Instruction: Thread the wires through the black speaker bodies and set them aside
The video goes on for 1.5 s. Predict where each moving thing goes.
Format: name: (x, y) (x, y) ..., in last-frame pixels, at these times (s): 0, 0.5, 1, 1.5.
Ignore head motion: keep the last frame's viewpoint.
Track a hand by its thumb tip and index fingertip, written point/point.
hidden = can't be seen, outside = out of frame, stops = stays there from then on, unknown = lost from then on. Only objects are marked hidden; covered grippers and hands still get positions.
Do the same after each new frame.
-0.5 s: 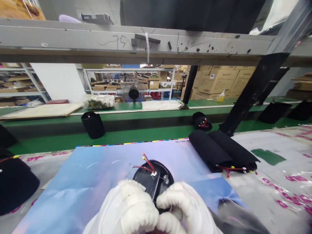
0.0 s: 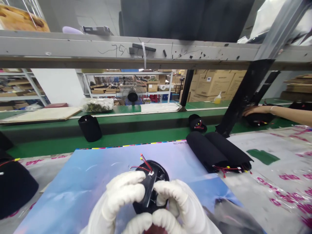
black cylindrical speaker body with wires: (152, 187) (152, 196) (143, 200) (143, 191)
left hand: (137, 213)/(138, 194) (146, 193)/(143, 194) (120, 177)/(130, 173) unknown
right hand: (158, 218)/(156, 188) (180, 177)/(176, 167) (161, 201)/(156, 202) (158, 209)/(158, 214)

